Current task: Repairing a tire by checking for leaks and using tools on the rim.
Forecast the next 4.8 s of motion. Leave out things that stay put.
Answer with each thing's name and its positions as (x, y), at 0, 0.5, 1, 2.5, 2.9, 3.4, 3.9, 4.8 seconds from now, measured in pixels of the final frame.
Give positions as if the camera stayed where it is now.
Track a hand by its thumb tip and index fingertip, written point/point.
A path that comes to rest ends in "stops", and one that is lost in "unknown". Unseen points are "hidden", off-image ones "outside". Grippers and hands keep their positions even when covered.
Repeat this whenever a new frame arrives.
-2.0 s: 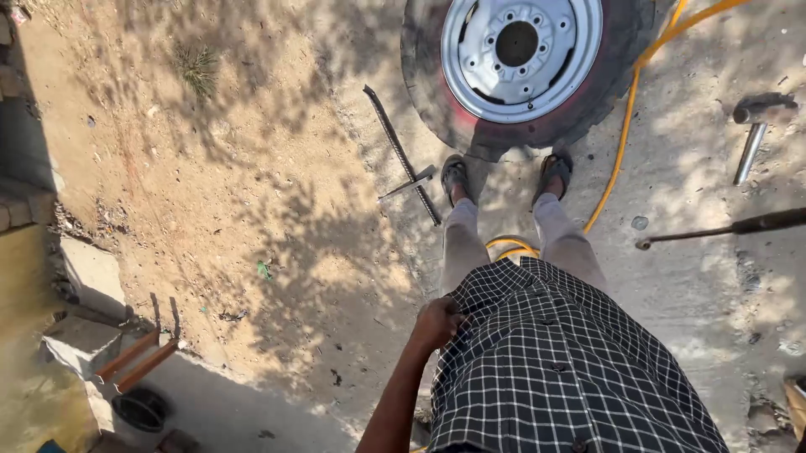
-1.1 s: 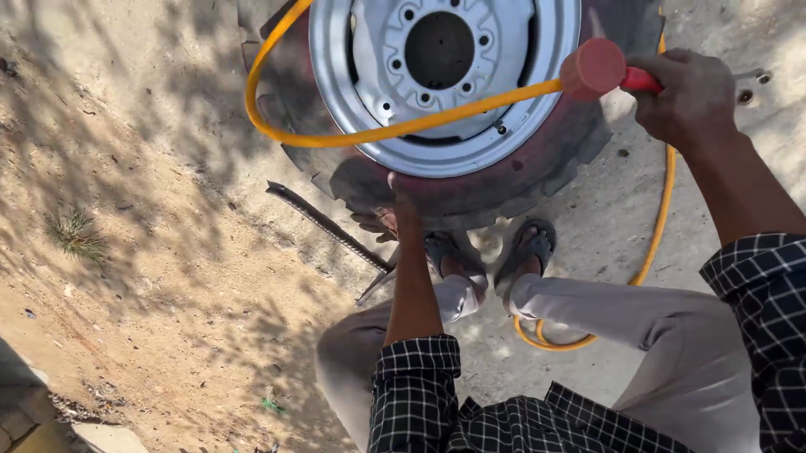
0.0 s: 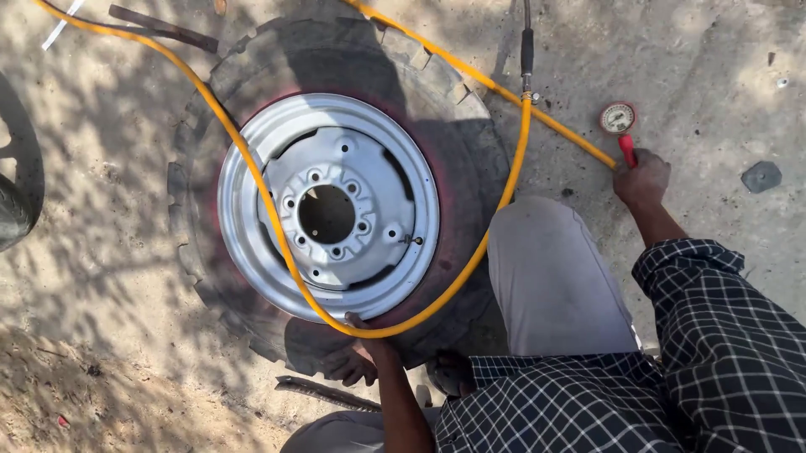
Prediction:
tractor tire on silver rim: (327, 211) (343, 234) (315, 227) (315, 249) (316, 262) (305, 260) (321, 251) (454, 213)
red tire pressure gauge: (625, 141) (663, 168) stops
yellow air hose with inflator nozzle: (466, 274) (466, 274) (466, 274) (466, 274) (466, 274) (413, 279) (494, 118) (564, 198)
left hand: (364, 289)/(375, 302) (357, 347)/(368, 361) (352, 392)/(362, 349) (299, 372)/(325, 380) (298, 372)/(323, 384) (288, 377)/(318, 386) (282, 372)/(318, 369) (358, 237)/(348, 236)
right hand: (631, 164)/(638, 160) (403, 232)/(390, 207) (363, 254)/(344, 227) (408, 271)/(416, 260) (408, 282)/(414, 263) (434, 296)/(404, 281) (605, 106)/(585, 74) (695, 270)/(708, 257)

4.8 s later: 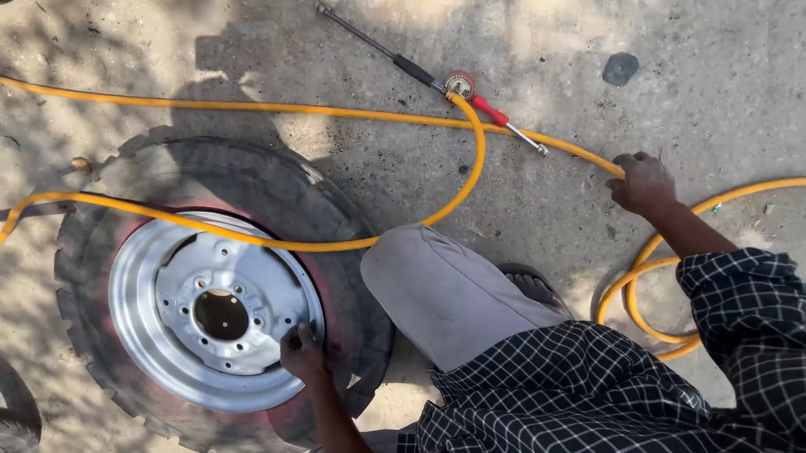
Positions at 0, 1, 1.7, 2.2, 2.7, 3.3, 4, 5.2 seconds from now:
small yellow-handled valve tool: hidden (659, 151) (659, 151) hidden hidden (336, 299) (345, 307) (350, 293)
left hand: (303, 322)/(301, 324) (294, 318)/(298, 318) (310, 302)/(312, 304) (355, 316)/(346, 310) (339, 327)/(333, 332) (349, 318)/(344, 314) (342, 327)/(349, 325) (347, 323)/(340, 328)
right hand: (607, 183)/(615, 163) (564, 145)/(562, 131) (626, 142)/(627, 129) unknown

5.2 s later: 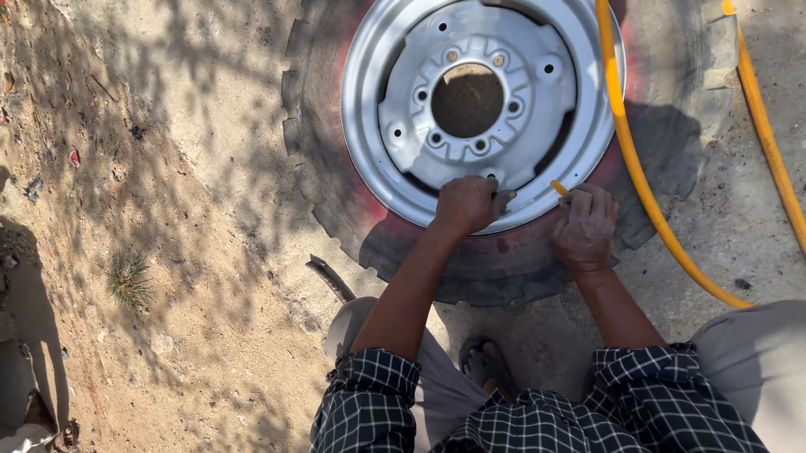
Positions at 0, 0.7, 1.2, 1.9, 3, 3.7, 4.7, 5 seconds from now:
small yellow-handled valve tool: (560, 190) (563, 195) (566, 193) (564, 183) (552, 239) hidden (475, 186) (476, 187)
left hand: (513, 202)/(495, 195) (514, 205)/(494, 201) (513, 202)/(498, 191) (521, 223)/(510, 205) (481, 213)/(470, 203) (483, 211)/(468, 198) (481, 205)/(467, 191) (481, 204)/(467, 189)
right hand: (565, 202)/(570, 197) (566, 206)/(568, 202) (570, 204)/(575, 201) (570, 190)/(581, 187) (533, 221)/(538, 208) (497, 211)/(497, 188) (482, 182)/(478, 173) (478, 185)/(481, 176)

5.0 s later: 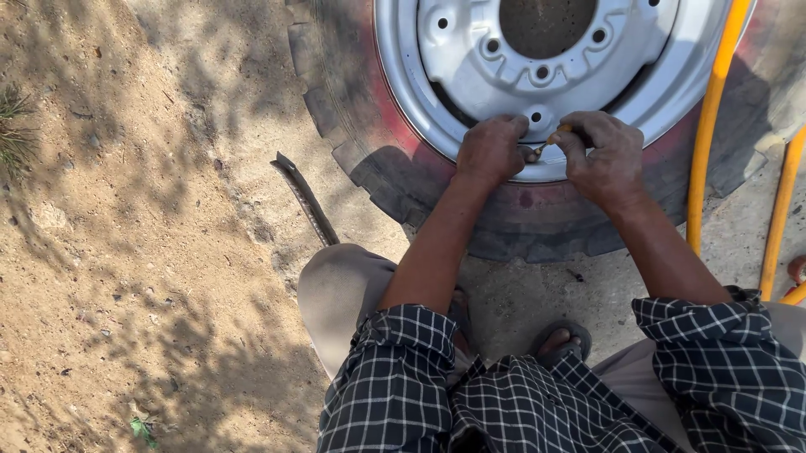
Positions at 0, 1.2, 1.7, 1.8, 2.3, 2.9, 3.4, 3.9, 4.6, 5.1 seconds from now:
small yellow-handled valve tool: (558, 135) (539, 145) (538, 156) (537, 155) (539, 155) (538, 153) (535, 155) (541, 153) stops
left hand: (533, 155)/(523, 133) (529, 156)/(526, 103) (525, 167)/(533, 80) (527, 169)/(531, 81) (526, 169)/(534, 81) (528, 167)/(532, 76) (532, 169)/(534, 77) (531, 168)/(536, 78) (526, 167)/(540, 76) (533, 158)/(550, 67)
right hand: (555, 133)/(563, 124) (534, 146)/(554, 130) (533, 154)/(546, 136) (533, 156)/(547, 138) (534, 155)/(551, 136) (537, 154)/(549, 137) (531, 160)/(549, 139) (547, 156)/(554, 137) (555, 169)/(550, 148) (553, 149)/(560, 149)

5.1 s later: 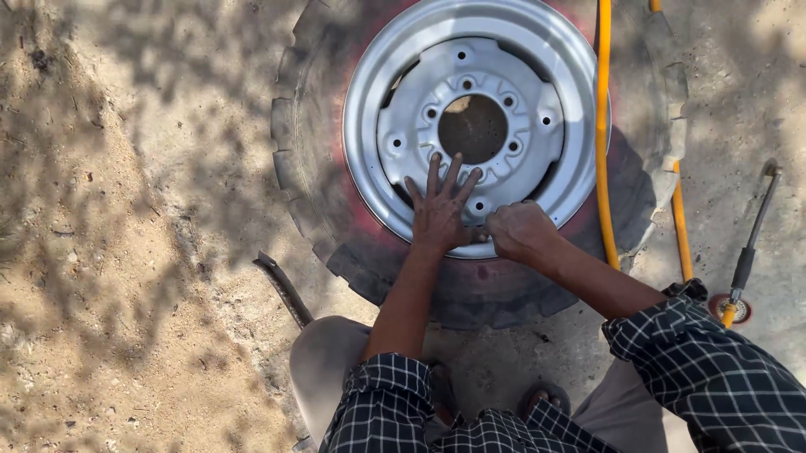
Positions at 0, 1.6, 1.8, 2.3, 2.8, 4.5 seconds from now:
yellow air hose with inflator nozzle: (602, 176) (602, 176) (629, 276) (683, 247) (769, 200) (622, 160)
small yellow-handled valve tool: (490, 232) (694, 376) (666, 390) hidden hidden hidden
right hand: (496, 230)/(501, 230) (684, 382)/(693, 381) (711, 377)/(723, 347) unknown

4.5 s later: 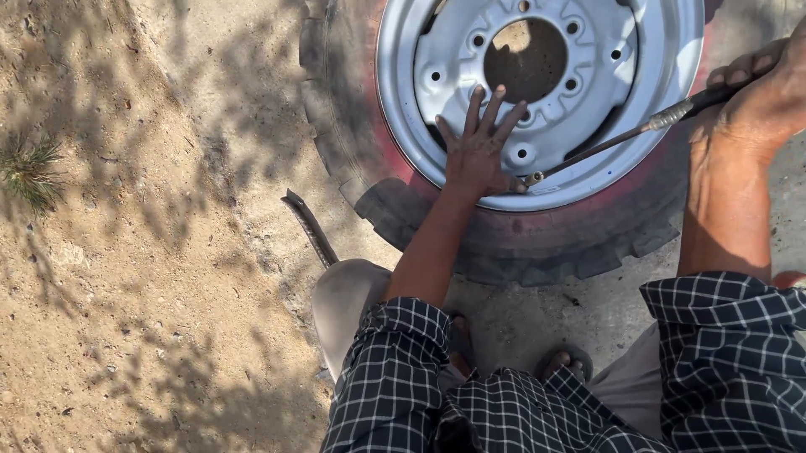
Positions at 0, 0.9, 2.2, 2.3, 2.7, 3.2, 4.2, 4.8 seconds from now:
yellow air hose with inflator nozzle: (705, 99) (715, 125) (718, 110) (707, 118) (719, 119) (726, 125) stops
left hand: (519, 196)/(524, 102) (518, 212)/(514, 128) (523, 212)/(521, 128) stops
right hand: outside/(805, 28) (664, 132)/(746, 114) (649, 123)/(759, 103) (646, 118)/(760, 92) (657, 120)/(725, 95) (664, 128)/(735, 99) (665, 117)/(777, 97) (664, 133)/(764, 115)

